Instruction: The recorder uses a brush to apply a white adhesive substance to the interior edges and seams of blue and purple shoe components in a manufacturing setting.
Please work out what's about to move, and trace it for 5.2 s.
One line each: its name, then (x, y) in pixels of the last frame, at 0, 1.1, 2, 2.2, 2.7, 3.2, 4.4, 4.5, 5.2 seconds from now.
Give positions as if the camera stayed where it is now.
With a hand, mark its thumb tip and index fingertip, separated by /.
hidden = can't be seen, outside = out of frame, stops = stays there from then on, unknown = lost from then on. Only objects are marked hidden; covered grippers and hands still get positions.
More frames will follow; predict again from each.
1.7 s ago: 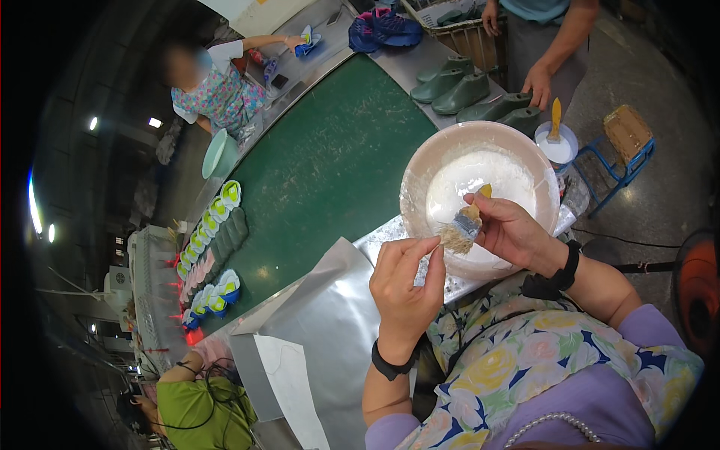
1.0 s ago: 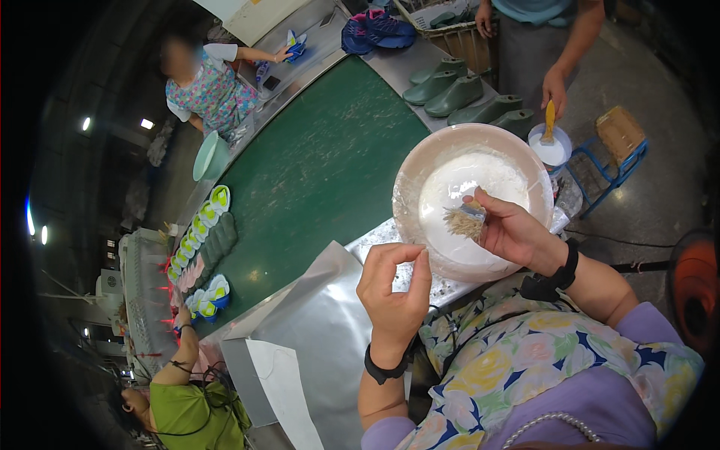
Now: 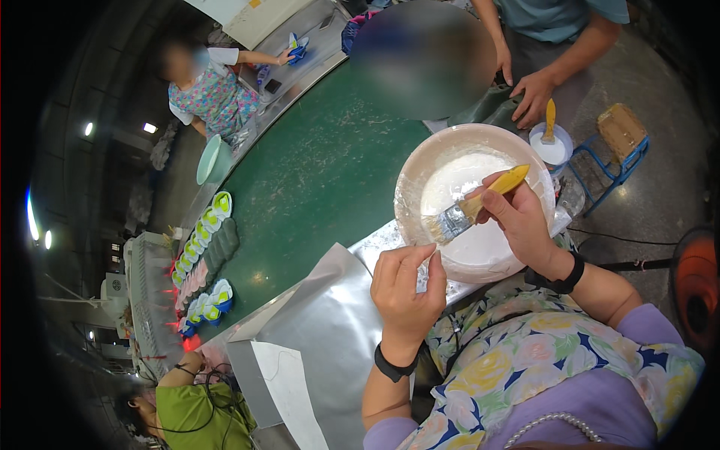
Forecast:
yellow-handled glue brush: (472, 207) (461, 223) (464, 207) (454, 210) (486, 196) (479, 199) (573, 220) (572, 223) (575, 218)
left hand: (431, 257)/(428, 248) (422, 247)/(422, 242) (400, 252)/(403, 241) (384, 260)/(383, 248) (376, 245)/(364, 235) (365, 243)/(363, 240) (432, 219)/(421, 207) (435, 217)/(424, 205) (424, 251)/(423, 241)
right hand: (488, 192)/(482, 186) (466, 229)/(470, 213) (485, 198)/(478, 190) (464, 206)/(454, 200) (483, 197)/(476, 193) (475, 202)/(471, 196) (573, 240)/(563, 211) (575, 241)/(561, 215) (554, 264)/(569, 248)

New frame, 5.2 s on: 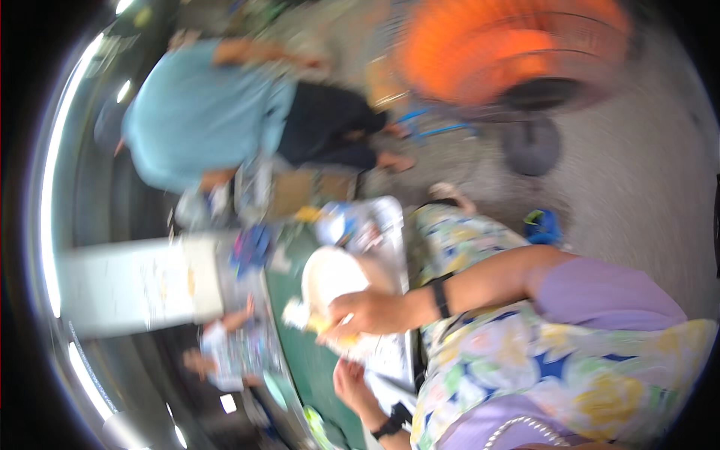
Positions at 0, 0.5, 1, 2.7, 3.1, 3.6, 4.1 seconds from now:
yellow-handled glue brush: (317, 322) (321, 368) (346, 377) hidden hidden hidden (373, 401)
blue shoe with lime-green lining: (542, 226) (542, 226) hidden (544, 235) (554, 230) (527, 187) (458, 168)
left hand: (343, 368)/(345, 360) (337, 374)/(339, 356) (348, 376)/(351, 375) (369, 334)/(376, 334) (366, 333)/(375, 333) (361, 366)/(371, 359) (369, 402)/(370, 397)
right hand: (346, 340)/(325, 340) (354, 368)/(328, 372) (403, 191)/(400, 191) (539, 237)/(540, 244) (550, 233)/(556, 234) (527, 193)/(535, 192) (474, 183)/(477, 169)

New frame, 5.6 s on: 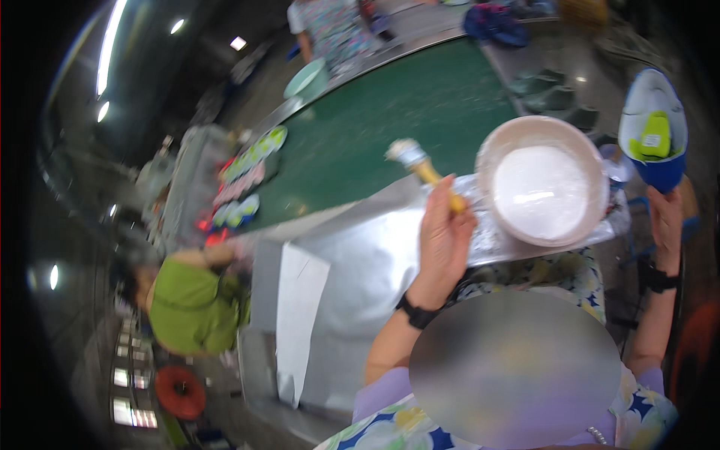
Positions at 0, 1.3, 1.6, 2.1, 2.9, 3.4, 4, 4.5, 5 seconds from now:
yellow-handled glue brush: (425, 172) hidden hidden hidden (493, 193) hidden hidden hidden (487, 180)
left hand: (437, 188)/(451, 179) (462, 188)/(478, 195) (465, 193)/(480, 201) unknown

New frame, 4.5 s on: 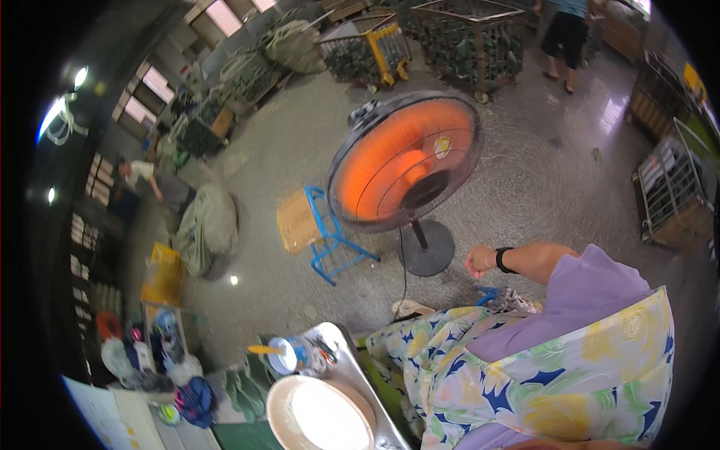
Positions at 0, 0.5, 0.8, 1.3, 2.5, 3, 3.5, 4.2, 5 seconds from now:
yellow-handled glue brush: hidden outside outside outside outside outside outside (300, 447) (315, 448)
right hand: (471, 269)/(469, 271) (478, 280)/(480, 278) (476, 273)/(478, 275) (490, 284)/(489, 281) (401, 318)/(396, 316) (357, 343)/(354, 349) outside (307, 448)/(293, 447) (322, 449)/(313, 445)

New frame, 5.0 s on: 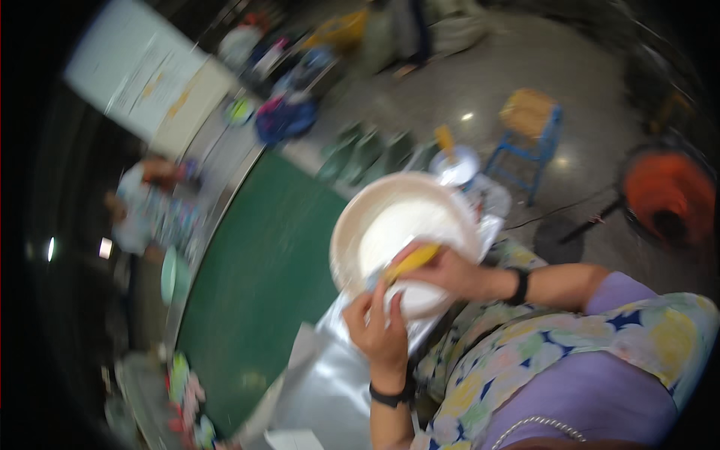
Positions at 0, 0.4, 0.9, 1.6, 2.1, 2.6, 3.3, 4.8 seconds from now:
yellow-handled glue brush: (394, 271) (392, 294) (388, 288) (373, 287) (377, 301) (378, 277) (378, 300) (382, 271)
left hand: (393, 296)/(384, 284) (383, 303)/(378, 305) (383, 313)/(384, 315) (370, 307)/(379, 297) (370, 309)/(376, 303) (362, 311)/(367, 311) (367, 309)/(373, 300) (366, 312)/(362, 314)
right hand: (402, 279)/(394, 266) (392, 302)/(390, 289) (392, 293)/(389, 284) (391, 292)/(382, 278) (401, 313)/(390, 311) (386, 281)/(387, 270) (402, 311)/(390, 305) (396, 282)/(390, 267)

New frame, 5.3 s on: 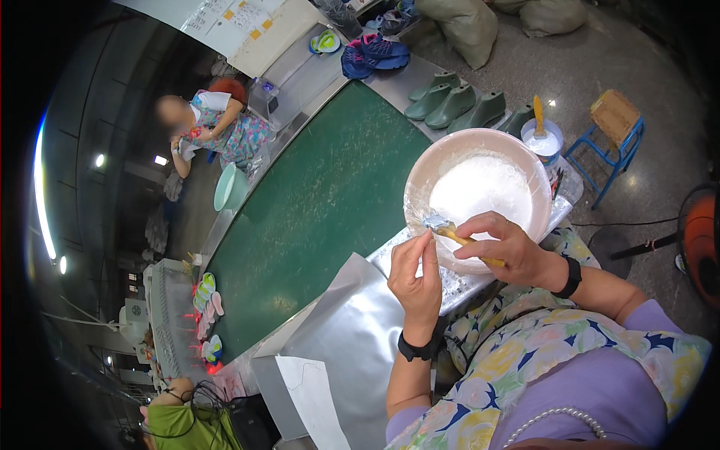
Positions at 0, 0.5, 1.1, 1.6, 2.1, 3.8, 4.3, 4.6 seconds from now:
yellow-handled glue brush: (454, 235) (453, 240) (448, 246) (451, 250) (450, 252) (516, 195) (536, 191) (543, 191)
left hand: (431, 244)/(429, 234) (432, 247)/(435, 240) (390, 253)/(384, 249) (395, 253)/(394, 249) (385, 259)/(385, 251) (390, 269)/(389, 259) (389, 266)/(385, 264) (388, 267)/(384, 270)
right hand: (474, 260)/(461, 255) (474, 268)/(466, 265) (474, 274)/(469, 270) (479, 271)/(474, 269) (481, 275)/(482, 272) (528, 174)/(514, 176) (530, 173)/(516, 180) (534, 170)/(519, 179)

